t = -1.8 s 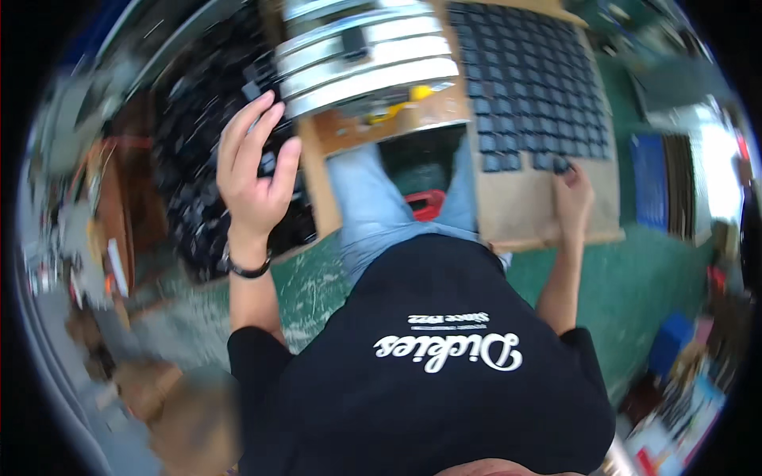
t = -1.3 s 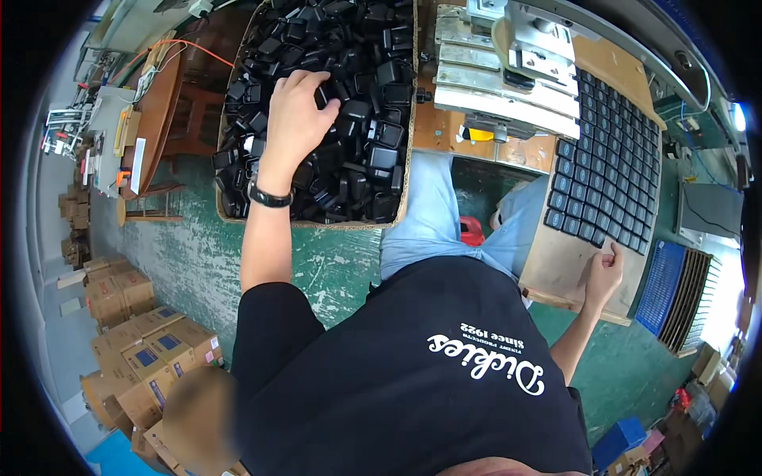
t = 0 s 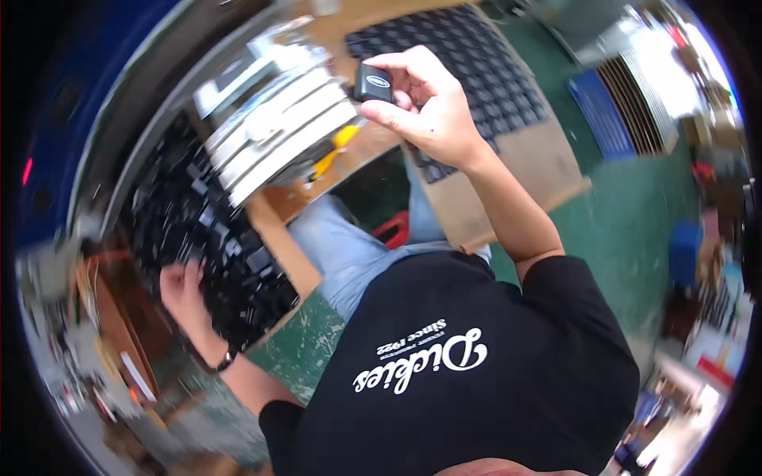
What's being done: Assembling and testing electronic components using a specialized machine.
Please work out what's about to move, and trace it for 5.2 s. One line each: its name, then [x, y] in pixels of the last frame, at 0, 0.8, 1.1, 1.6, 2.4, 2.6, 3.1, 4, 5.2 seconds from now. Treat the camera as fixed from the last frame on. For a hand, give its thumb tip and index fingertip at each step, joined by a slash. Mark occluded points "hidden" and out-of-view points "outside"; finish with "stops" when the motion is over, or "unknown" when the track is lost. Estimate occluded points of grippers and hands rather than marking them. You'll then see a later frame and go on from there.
black plastic housing: [374, 82] [484, 129] [507, 142] stops
black plastic housing: [226, 240] [314, 205] [351, 191] [294, 182] [267, 136] [260, 123] [260, 123] [260, 123] [529, 140]
black plastic housing: hidden hidden [361, 181] [388, 171] [387, 191] [369, 180] [323, 199] [228, 189] [259, 120]
left hand: [190, 265]/[185, 272] [326, 226]/[292, 180] [362, 217]/[343, 175] [309, 200]/[283, 163] [309, 169]/[285, 122] [334, 218]/[304, 166] [342, 215]/[311, 175] [245, 196]/[226, 171] [264, 137]/[261, 111]
right hand: [379, 115]/[381, 75] [473, 158]/[463, 129] [348, 211]/[332, 162] [384, 196]/[366, 157] [390, 216]/[367, 174] [379, 202]/[353, 162] [349, 214]/[319, 174] [301, 123]/[290, 95] [530, 149]/[530, 136]

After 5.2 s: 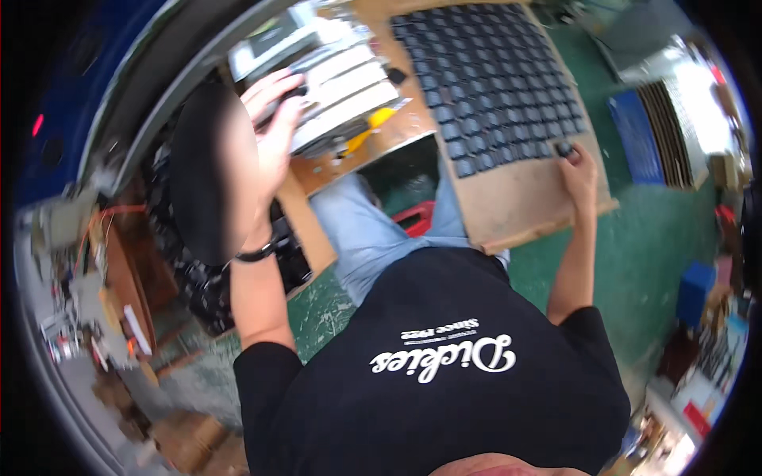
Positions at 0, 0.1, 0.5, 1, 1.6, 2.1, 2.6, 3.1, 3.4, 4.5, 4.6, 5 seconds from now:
black plastic housing: [295, 90] [301, 90] [303, 93] [303, 93] [303, 93] [301, 91] [519, 86] [577, 145] [580, 143] [573, 144] stops
black plastic housing: hidden hidden hidden hidden [211, 203] [232, 169] [294, 91] [297, 93] [297, 93] [298, 92] [297, 79] [534, 92]
black plastic housing: hidden hidden hidden hidden hidden hidden hidden hidden hidden [224, 197] [246, 170] [266, 138]
left hand: [298, 108]/[298, 81] [304, 110]/[294, 83] [343, 129]/[307, 76] [272, 190]/[263, 160] [221, 204]/[217, 188] [238, 171]/[232, 151] [305, 90]/[300, 72] [294, 179]/[278, 125] [184, 208]/[170, 196] [239, 202]/[230, 192] [253, 171]/[245, 165] [316, 77]/[297, 80]
right hand: [563, 160]/[566, 146] [566, 159]/[568, 145] [570, 162]/[573, 146] [574, 157]/[577, 144] [506, 104]/[502, 83] [324, 95]/[311, 67] [501, 102]/[513, 72] [575, 155]/[582, 143] [578, 150]/[584, 137] [328, 95]/[308, 67] [331, 95]/[313, 61] [519, 109]/[531, 80]

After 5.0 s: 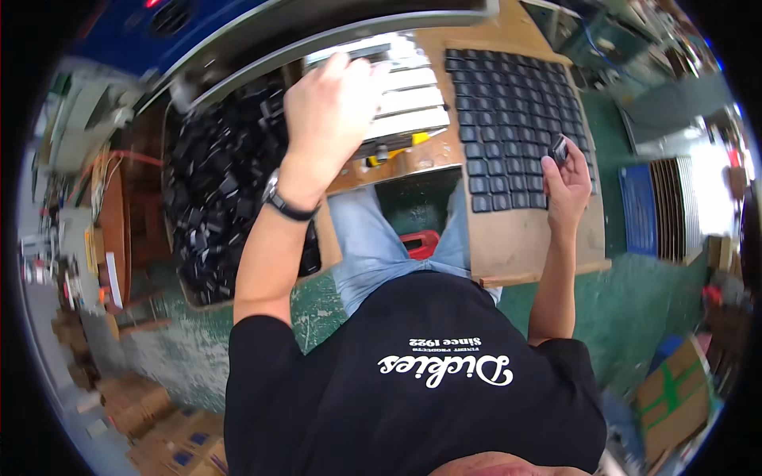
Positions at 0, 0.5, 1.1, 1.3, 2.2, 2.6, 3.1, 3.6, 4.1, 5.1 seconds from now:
black plastic housing: [560, 149] [592, 206] hidden hidden [592, 203] stops
black plastic housing: [321, 125] [364, 96] [364, 96] [364, 96] [458, 84] [496, 237] [496, 223] [483, 221] stops
black plastic housing: hidden hidden hidden [261, 182] [360, 91] [363, 91] [366, 93] [366, 93] [366, 93] [516, 222]
black plastic housing: hidden hidden hidden hidden hidden hidden hidden [266, 192] [224, 185] hidden
left hand: [380, 84]/[361, 81] [329, 183]/[322, 139] [283, 188]/[260, 169] [275, 184]/[261, 179] [354, 94]/[354, 81] [384, 127]/[382, 87] [246, 197]/[229, 172] [271, 197]/[265, 172] [219, 184]/[224, 166] [392, 135]/[388, 85]
right hand: [543, 161]/[559, 137] [586, 212]/[594, 207] [597, 195]/[602, 178] [559, 167]/[560, 145] [438, 118]/[443, 82] [486, 242]/[508, 223] [481, 223]/[507, 211] [485, 182]/[494, 167] [390, 109]/[395, 67] [507, 232]/[526, 217]

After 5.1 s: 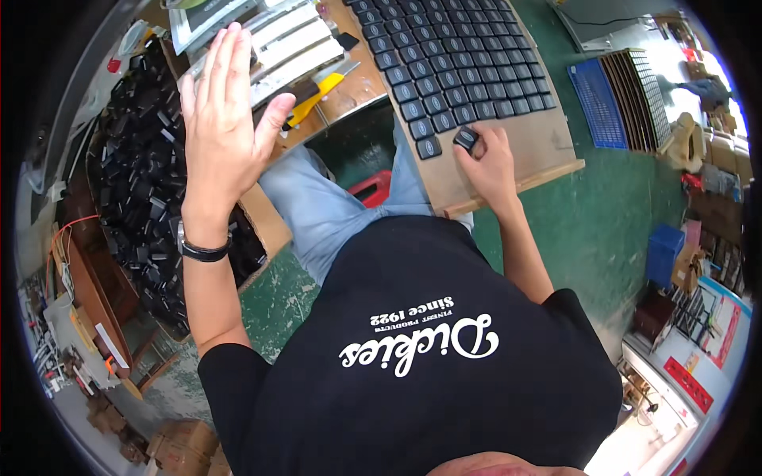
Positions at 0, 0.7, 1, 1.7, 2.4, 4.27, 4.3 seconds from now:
black plastic housing: [466, 139] [449, 141] stops
black plastic housing: hidden [241, 56] [241, 56] [241, 56] [501, 136] hidden hidden
black plastic housing: hidden hidden [193, 209] [166, 189] [242, 56] [260, 32] [277, 24]
black plastic housing: hidden hidden hidden hidden hidden [186, 143] [195, 129]
left hand: [284, 90]/[262, 38] [183, 227]/[174, 213] [191, 215]/[184, 201] [175, 199]/[153, 188] [251, 75]/[242, 37] [193, 144]/[187, 108] [200, 132]/[196, 97]
right hand: [459, 153]/[476, 132] [479, 148]/[478, 127] [487, 137]/[483, 115] [272, 61]/[250, 32] [491, 144]/[498, 122] [262, 62]/[247, 16] [276, 62]/[264, 13]

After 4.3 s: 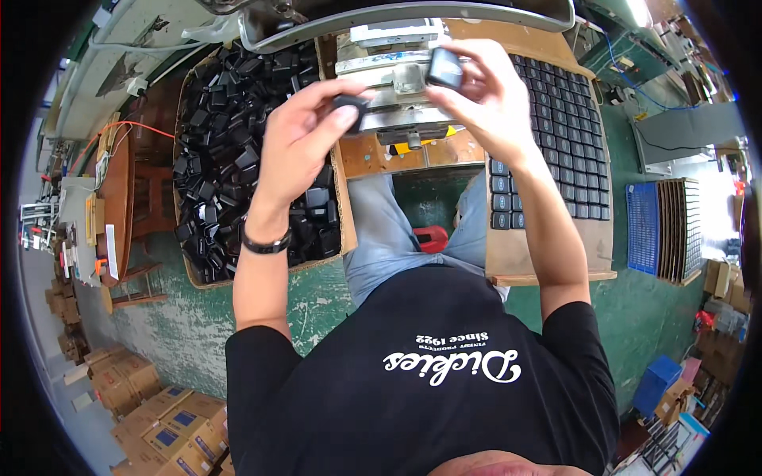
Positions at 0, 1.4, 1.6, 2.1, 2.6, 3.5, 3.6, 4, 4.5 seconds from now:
black plastic housing: [445, 68] [563, 234] [553, 222] stops
black plastic housing: [349, 112] [410, 80] [410, 80] [410, 80] [535, 126] [576, 226] [568, 225] stops
black plastic housing: hidden hidden [264, 165] [263, 146] [405, 78] [422, 78] [422, 78] [422, 78] [407, 78]
black plastic housing: hidden hidden hidden hidden hidden hidden [259, 146] [262, 148] [337, 116]
left hand: [351, 117]/[362, 87] [290, 176]/[288, 162] [265, 167]/[264, 158] [263, 150]/[260, 136] [400, 77]/[403, 60] [249, 155]/[242, 156] [255, 152]/[247, 153] [254, 169]/[241, 148] [339, 122]/[337, 90]
right hand: [434, 98]/[441, 54] [558, 235]/[565, 229] [564, 229]/[571, 221] [460, 105]/[457, 76] [520, 145]/[537, 113] [588, 218]/[594, 203] [579, 200]/[581, 183] [504, 118]/[496, 90] [417, 92]/[415, 53]

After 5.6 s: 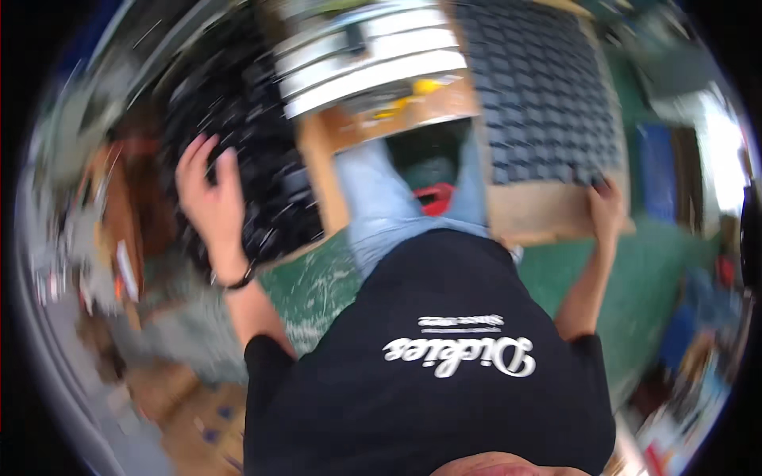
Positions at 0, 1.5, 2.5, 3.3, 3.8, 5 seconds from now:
black plastic housing: [355, 38] [454, 26] [600, 173] hidden hidden [597, 171]
black plastic housing: hidden [334, 63] [351, 44] [351, 44] [351, 30] [618, 178]
black plastic housing: hidden hidden hidden [237, 154] [204, 151] [359, 39]
left hand: [228, 157]/[216, 141] [330, 75]/[330, 52] [204, 170]/[173, 167] [249, 160]/[234, 142] [216, 154]/[201, 133] [379, 89]/[364, 28]
right hand: [592, 189]/[601, 179] [430, 65]/[435, 14] [601, 187]/[605, 179] [503, 70]/[498, 36] [366, 59]/[360, 17] [614, 188]/[621, 179]

